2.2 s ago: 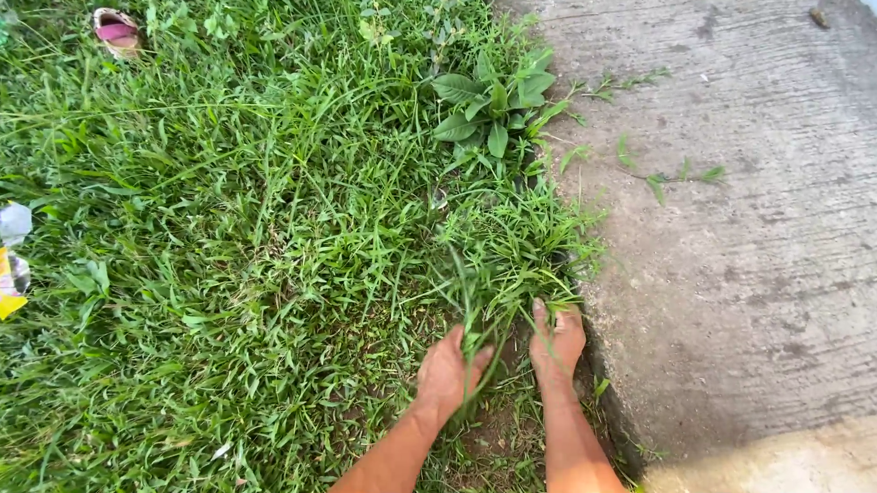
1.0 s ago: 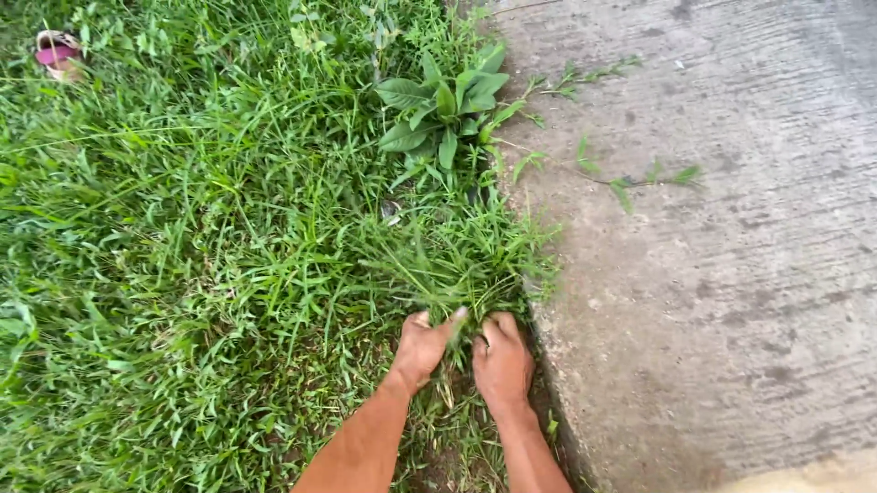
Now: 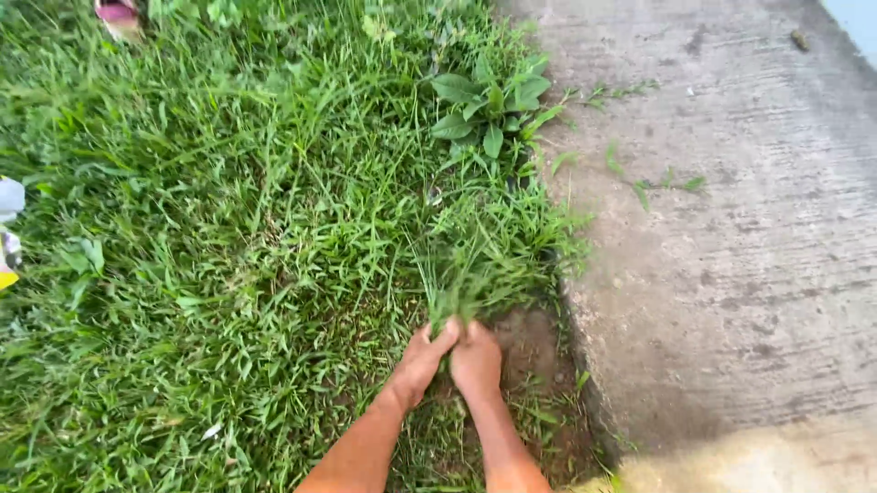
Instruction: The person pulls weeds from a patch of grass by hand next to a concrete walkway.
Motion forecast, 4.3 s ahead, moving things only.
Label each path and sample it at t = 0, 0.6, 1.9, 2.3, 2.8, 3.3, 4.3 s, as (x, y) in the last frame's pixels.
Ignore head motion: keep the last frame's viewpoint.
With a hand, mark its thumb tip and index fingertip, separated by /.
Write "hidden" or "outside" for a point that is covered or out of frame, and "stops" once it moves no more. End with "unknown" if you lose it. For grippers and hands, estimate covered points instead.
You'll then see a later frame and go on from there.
bunch of long grass blades: (438, 299) (399, 287) (407, 295) (407, 288) (412, 302) (437, 298) (549, 245)
left hand: (458, 326)/(457, 319) (419, 319)/(417, 318) (426, 331)/(402, 330) (426, 325)/(412, 324) (433, 343)/(419, 338) (448, 338)/(430, 330) (541, 287)/(533, 252)
right hand: (459, 321)/(458, 334) (498, 301)/(513, 303) (490, 283)/(496, 304) (502, 306)/(504, 319) (539, 308)/(554, 298) (534, 319)/(537, 311) (509, 290)/(505, 284)

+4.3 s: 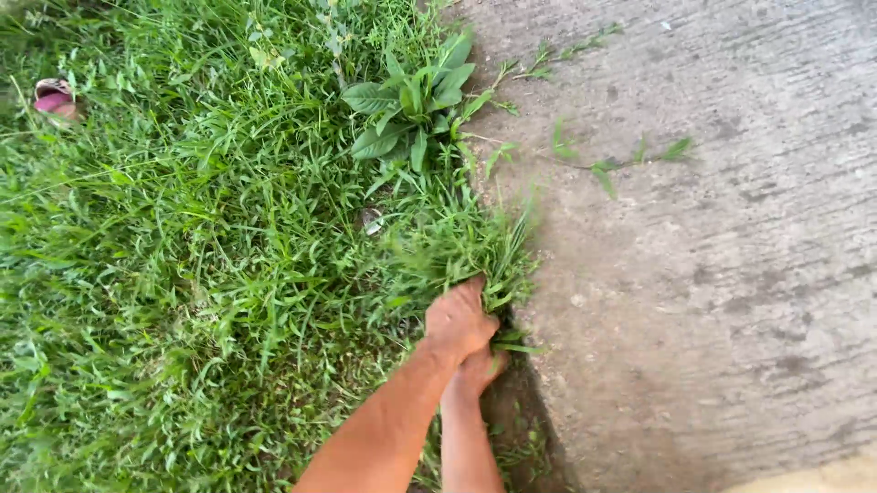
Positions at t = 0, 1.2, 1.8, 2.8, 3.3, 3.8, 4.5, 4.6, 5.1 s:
bunch of long grass blades: (496, 263) (423, 318) (429, 313) (462, 303) (407, 305) (450, 279) (467, 297) (468, 298) (406, 277)
leafy weed clump: (480, 253) (480, 253) (485, 273) (489, 280) (492, 278) (508, 317) (530, 285) (532, 289) (491, 289)
left hand: (490, 316)/(480, 273) (434, 333)/(441, 353) (442, 336)/(433, 346) (472, 344)/(467, 345) (429, 324)/(422, 338) (454, 317)/(431, 289) (470, 345)/(463, 342) (465, 350)/(457, 348) (417, 301)/(409, 280)
right hand: (468, 314)/(465, 306) (485, 342)/(485, 356) (482, 316)/(489, 310) (488, 320)/(491, 351) (475, 311)/(484, 335) (491, 336)/(495, 360) (512, 330)/(516, 332) (505, 326)/(511, 338) (463, 313)/(470, 319)

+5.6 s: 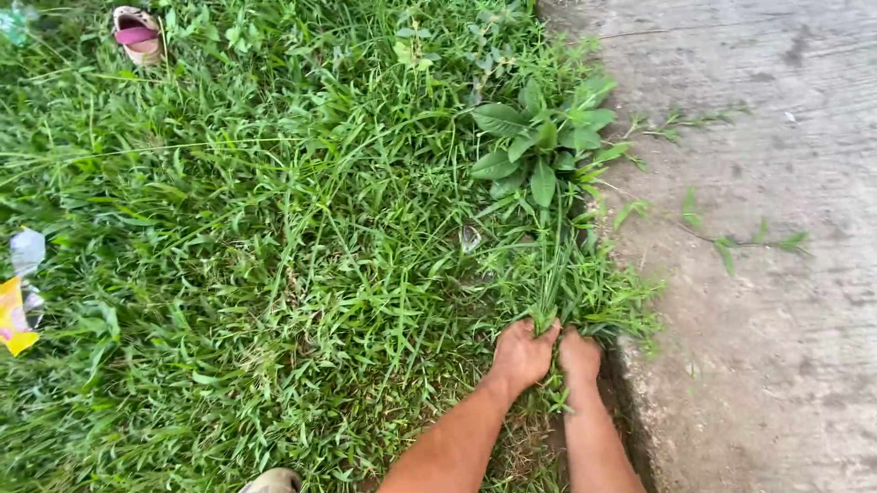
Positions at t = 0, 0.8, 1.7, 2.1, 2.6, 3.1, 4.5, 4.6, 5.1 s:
bunch of long grass blades: (547, 294) (514, 306) (581, 265) (545, 267) (508, 296) (537, 256) (524, 278) (533, 280) (527, 330)
leafy weed clump: (603, 304) (579, 316) (607, 329) (575, 327) (568, 322) (560, 338) (572, 311) (572, 308) (564, 339)
left hand: (544, 340)/(549, 325) (524, 341)/(524, 362) (584, 305)/(552, 293) (549, 304)/(546, 316) (523, 327)/(522, 345) (541, 279)/(545, 302) (523, 321)/(517, 317) (525, 318)/(518, 320) (526, 377)/(521, 358)
right hand: (564, 325)/(560, 339) (536, 339)/(535, 359) (583, 324)/(556, 317) (552, 312)/(536, 314) (543, 314)/(531, 311) (560, 327)/(550, 327) (554, 319)/(546, 320) (551, 320)/(541, 321) (541, 344)/(546, 339)

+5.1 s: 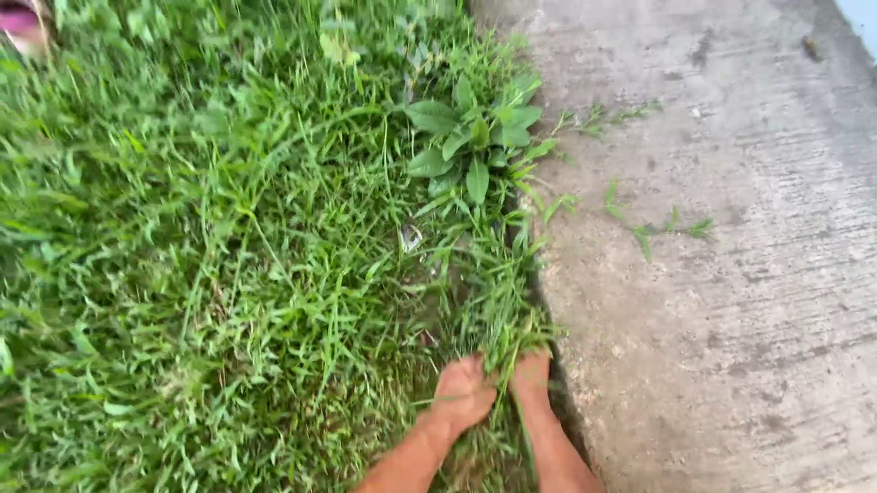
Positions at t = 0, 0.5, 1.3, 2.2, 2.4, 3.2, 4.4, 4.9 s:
bunch of long grass blades: (489, 336) (486, 405) (486, 405) (486, 405) (486, 405) (486, 405) (486, 405) (504, 463)
leafy weed clump: (525, 337) (524, 350) (512, 319) (550, 352) (537, 325) (521, 360) (551, 347) (545, 331)
left hand: (490, 378)/(484, 360) (490, 313)/(499, 307) (481, 341)/(475, 338) (501, 338)/(481, 294) (475, 347)/(472, 337) (469, 354)/(480, 299) (465, 320)/(472, 296) (488, 407)/(476, 398)
right hand: (502, 343)/(507, 338) (499, 356)/(502, 369) (491, 323)/(492, 323) (528, 331)/(538, 340) (518, 322)/(522, 328) (494, 370)/(493, 369) (523, 337)/(519, 341) (523, 329)/(532, 324)

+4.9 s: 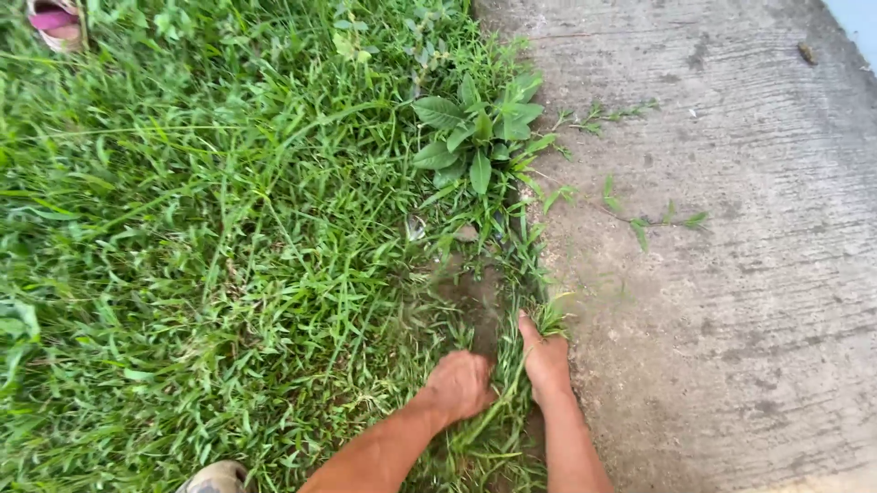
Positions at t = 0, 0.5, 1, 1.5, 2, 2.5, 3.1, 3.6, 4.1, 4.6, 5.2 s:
bunch of long grass blades: (493, 418) (488, 460) (408, 440) (408, 440) (408, 440) (408, 440) hidden hidden hidden hidden hidden
leafy weed clump: (547, 320) (510, 396) (523, 372) stops
grass tuft with pale roots: hidden hidden hidden hidden hidden hidden hidden hidden (290, 303) (263, 266) (296, 270)
left hand: (488, 387)/(477, 380) (470, 481)/(479, 429) (450, 378)/(428, 359) (409, 352)/(380, 359) (393, 327)/(392, 319) (242, 321)/(225, 323) (289, 336)/(287, 345) (259, 317)/(255, 322) (282, 323)/(290, 336) (267, 281)/(254, 239) (298, 272)/(302, 280)
right hand: (522, 313)/(533, 310) (484, 395)/(508, 366) (460, 321)/(470, 303) (420, 300)/(438, 305) (452, 290)/(450, 288) (462, 285)/(452, 290) (289, 319)/(329, 361) (355, 323)/(364, 357) (289, 302)/(316, 273) (325, 260)/(328, 282) (325, 326)/(350, 289)

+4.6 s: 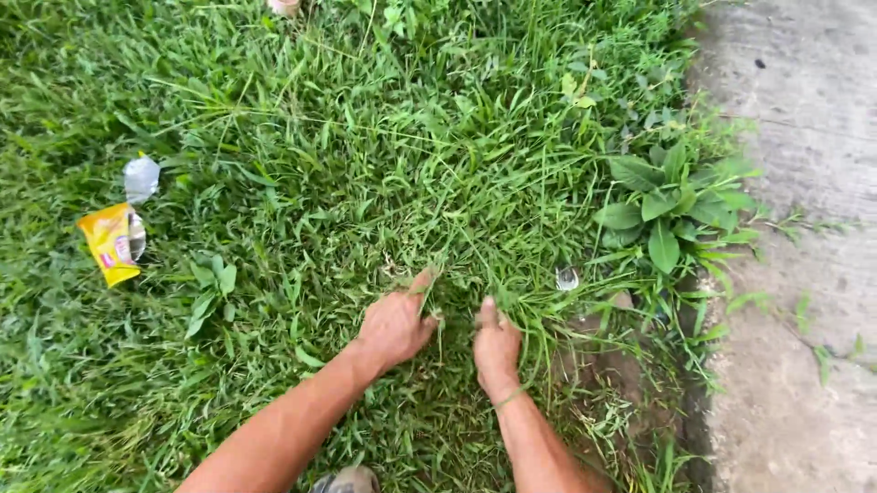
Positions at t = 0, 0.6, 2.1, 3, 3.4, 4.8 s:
grass tuft with pale roots: (430, 299) (444, 301) (415, 318) (472, 282) (447, 297) (407, 282)
small handful of grass: hidden hidden (528, 342) (603, 376) (541, 338) (533, 313)
left hand: (433, 317)/(426, 266) (448, 305)/(446, 311) (428, 364)/(426, 364) (481, 314)/(489, 298) (464, 316)/(473, 310) (443, 300)/(447, 290)
right hand: (479, 301)/(468, 320) (474, 376)/(504, 342) (474, 380)/(513, 366) (577, 377)/(576, 398) (520, 387)/(541, 344) (505, 324)/(510, 325)

